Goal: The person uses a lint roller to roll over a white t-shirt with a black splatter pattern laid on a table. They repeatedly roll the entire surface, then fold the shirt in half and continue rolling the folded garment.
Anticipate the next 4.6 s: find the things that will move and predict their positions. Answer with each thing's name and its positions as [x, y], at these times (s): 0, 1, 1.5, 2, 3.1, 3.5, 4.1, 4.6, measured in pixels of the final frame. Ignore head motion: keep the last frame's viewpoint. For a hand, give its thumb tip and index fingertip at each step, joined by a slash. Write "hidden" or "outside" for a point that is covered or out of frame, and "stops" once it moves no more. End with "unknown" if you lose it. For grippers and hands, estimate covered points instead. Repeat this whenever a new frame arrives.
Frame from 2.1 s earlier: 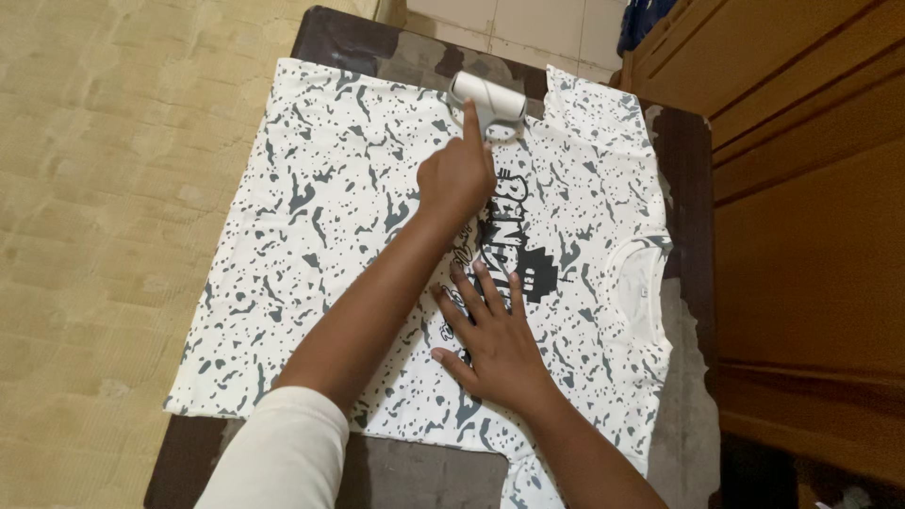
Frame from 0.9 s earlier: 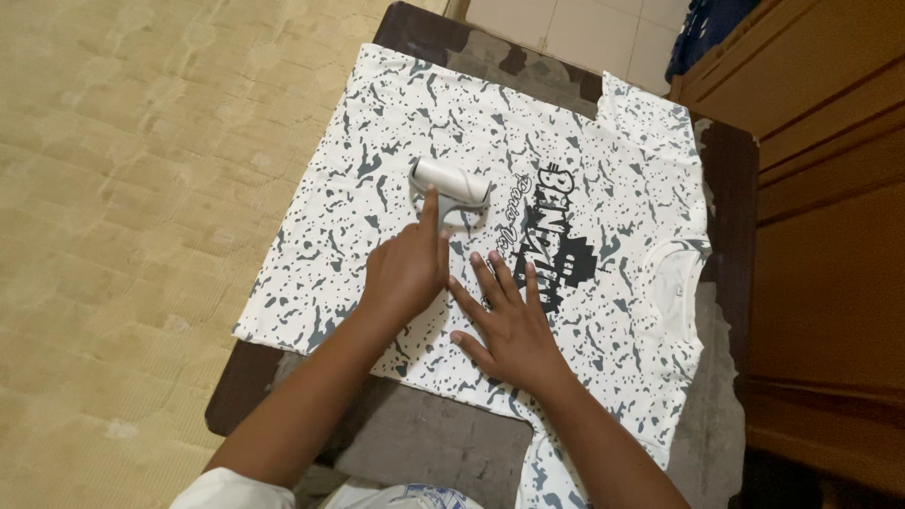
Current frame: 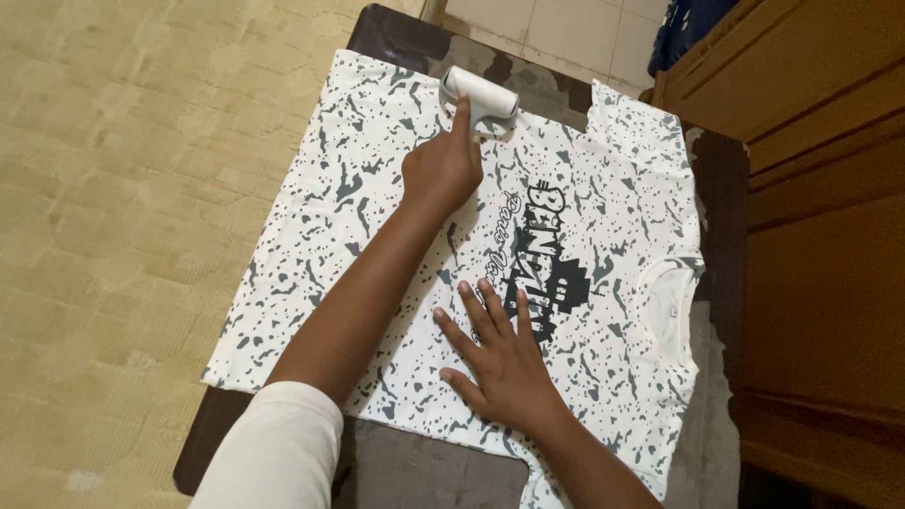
lint roller with gray handle: [477, 102] [443, 188] [402, 349] [377, 407] [392, 347] [419, 284] [462, 168] [478, 132]
left hand: [476, 145]/[459, 97] [428, 256]/[412, 195] [387, 420]/[376, 352] [362, 477]/[344, 406] [385, 409]/[364, 347] [417, 335]/[394, 277] [454, 209]/[442, 163] [469, 179]/[456, 130]
right hand: [441, 368]/[437, 311] [441, 371]/[438, 315] [478, 344]/[478, 314] [477, 344]/[477, 315] [388, 479]/[383, 420] [388, 494]/[390, 422] [397, 498]/[366, 421] [501, 331]/[489, 326]

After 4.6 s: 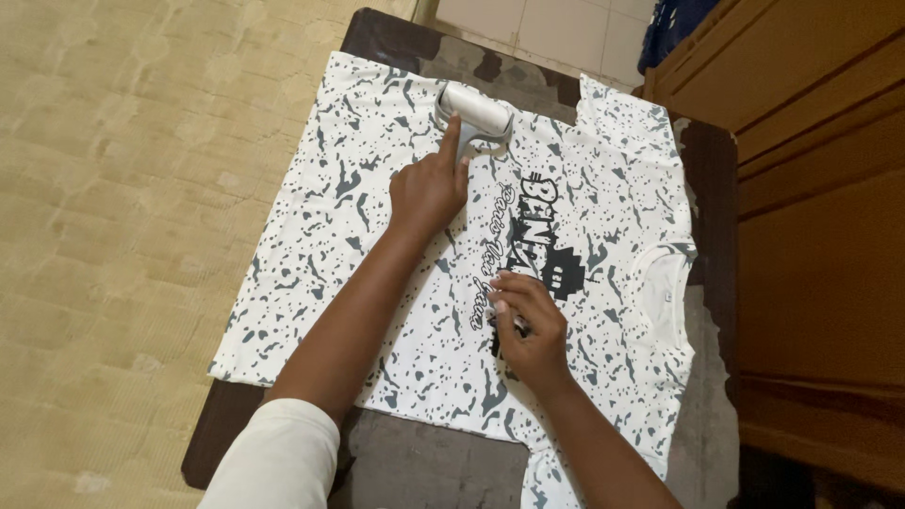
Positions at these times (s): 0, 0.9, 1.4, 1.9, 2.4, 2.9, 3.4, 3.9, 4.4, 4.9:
lint roller with gray handle: [472, 117] [539, 152] [566, 240] [569, 253] [552, 254] [534, 264] [483, 276] [478, 346] [460, 367] [387, 358]
left hand: [465, 163]/[451, 116] [504, 202]/[502, 155] [508, 301]/[511, 246] [425, 327]/[425, 276] [404, 348]/[407, 298] [329, 346]/[304, 296] [450, 403]/[470, 361] [404, 402]/[412, 383] [454, 491]/[470, 457] [459, 484]/[472, 444]
right hand: [500, 304]/[489, 300] [536, 289]/[526, 271] [547, 271]/[529, 261] [542, 289]/[538, 286] [519, 306]/[531, 299] [517, 312]/[521, 309] [507, 325]/[488, 313] [523, 379]/[516, 343] [502, 391]/[498, 361] [430, 380]/[427, 354]

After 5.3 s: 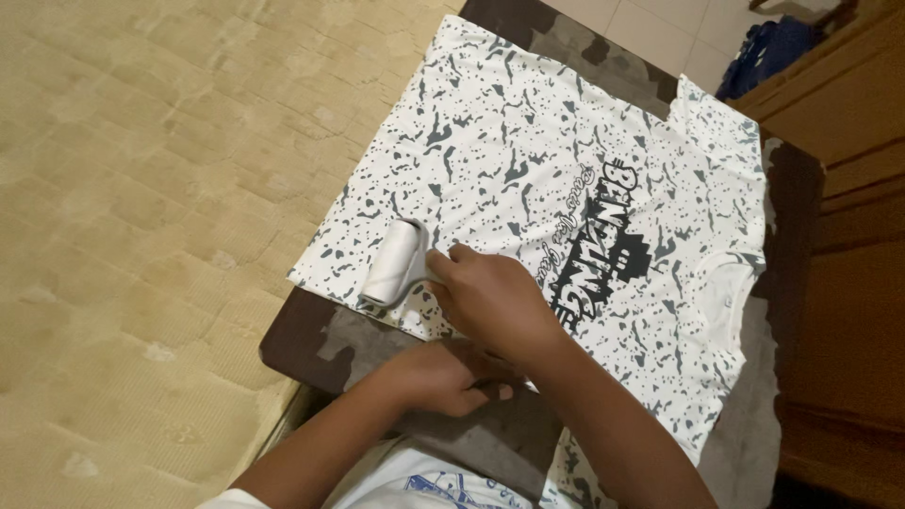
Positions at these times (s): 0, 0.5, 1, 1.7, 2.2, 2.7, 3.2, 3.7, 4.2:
lint roller with gray handle: [400, 264] [384, 253] [327, 229] [478, 224] [487, 232] [387, 190] [382, 145] [635, 202] [666, 246]
left hand: [503, 396]/[518, 386] [465, 321]/[463, 313] [473, 314]/[497, 278] [472, 346]/[498, 308] [473, 357]/[493, 324] [470, 372]/[492, 330] [461, 360]/[480, 332] [491, 269]/[500, 221] [479, 258]/[481, 207]
right hand: [433, 286]/[436, 267] [413, 276]/[424, 259] [359, 255]/[371, 237] [517, 258]/[519, 228] [521, 257]/[526, 236] [413, 210]/[426, 197] [426, 187]/[426, 173] [634, 250]/[647, 240] [653, 288]/[684, 276]

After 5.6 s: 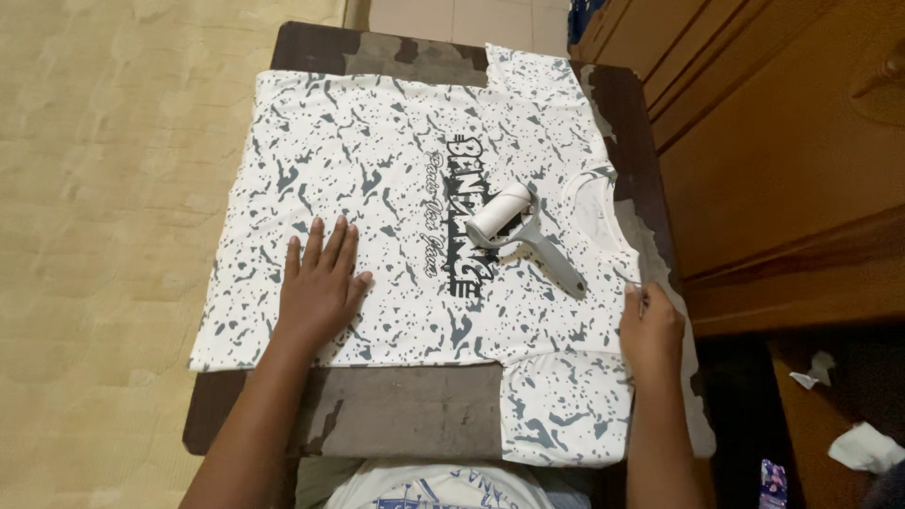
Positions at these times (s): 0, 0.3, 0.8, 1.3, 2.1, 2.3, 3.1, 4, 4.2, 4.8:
lint roller with gray handle: [519, 229] [519, 229] [519, 229] [519, 229] [508, 233] [512, 232] [507, 180] [501, 50] [498, 55] [510, 39]
white t-shirt with black splatter pattern: [421, 226] [429, 229] [431, 233] [430, 231] [438, 242] stops
left hand: [368, 270]/[352, 225] [373, 275]/[359, 228] [368, 280]/[358, 235] [359, 291]/[350, 245] [354, 308]/[345, 261] [355, 288]/[347, 240] [349, 236]/[339, 199] [350, 116]/[320, 89] [349, 120]/[318, 94] [343, 120]/[314, 93]
right hand: [630, 287]/[632, 293] [638, 300]/[644, 308] [506, 364]/[518, 340] [504, 385]/[491, 360] [538, 288]/[557, 261] [542, 280]/[553, 252] [555, 207]/[559, 192] [503, 90]/[514, 99] [505, 89]/[518, 100] [517, 74]/[526, 82]

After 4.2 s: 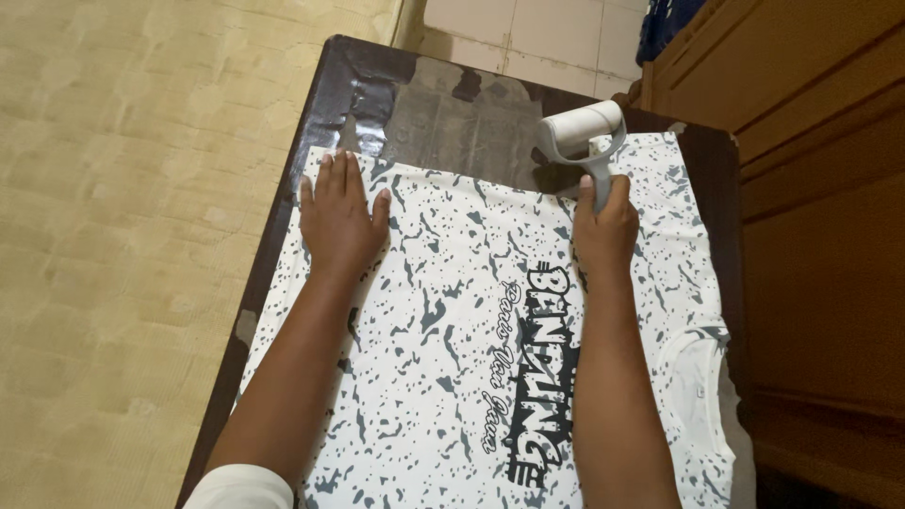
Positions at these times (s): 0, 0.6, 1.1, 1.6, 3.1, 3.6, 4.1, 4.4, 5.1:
lint roller with gray handle: [585, 136] [608, 124] [544, 254] [475, 239] [355, 219] [457, 157] [637, 121] [626, 114] [550, 239]
left hand: [384, 194]/[347, 156] [376, 195]/[343, 154] [389, 202]/[366, 163] [376, 193]/[370, 166] [249, 177]/[335, 146] [316, 176]/[357, 165] [374, 199]/[369, 163] [376, 197]/[364, 157] [384, 199]/[372, 156]
right hand: [586, 178]/[599, 188] [608, 169]/[617, 175] [583, 259]/[593, 254] [515, 240]/[522, 236] [405, 246]/[396, 206] [494, 206]/[491, 200] [638, 174]/[620, 176] [629, 164]/[624, 162] [600, 261]/[588, 229]

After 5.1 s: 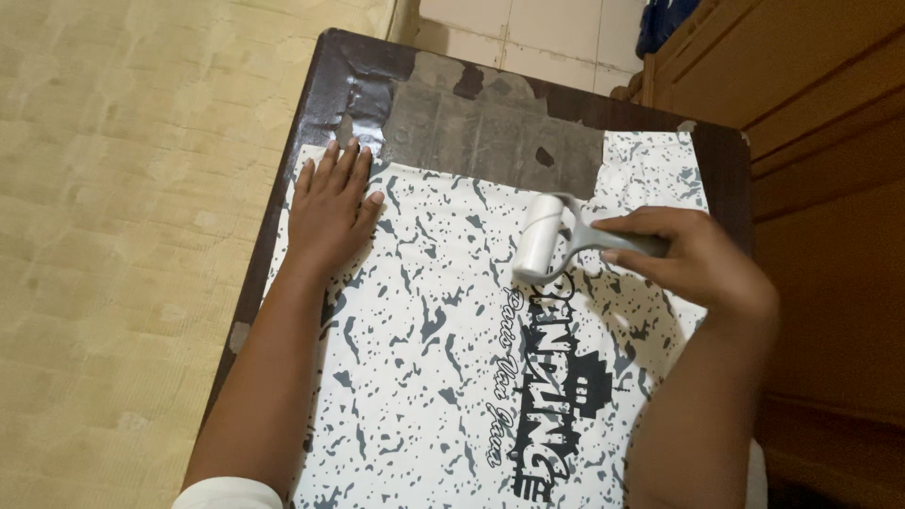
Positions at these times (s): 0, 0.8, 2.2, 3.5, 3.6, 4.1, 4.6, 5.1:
lint roller with gray handle: [554, 238] [485, 219] [385, 198] [573, 125] [574, 123] [401, 207] [464, 208] [518, 211]
left hand: [379, 194]/[367, 149] [360, 179]/[365, 147] [323, 163]/[347, 142] [377, 199]/[372, 156] [377, 197]/[372, 155] [346, 178]/[373, 158] [379, 195]/[372, 150] [373, 198]/[367, 153]
right hand: [607, 261]/[595, 227] [532, 236]/[527, 211] [444, 229]/[431, 182] [602, 161]/[616, 142] [602, 160]/[615, 142] [462, 220]/[460, 197] [519, 193]/[523, 197] [569, 190]/[571, 197]

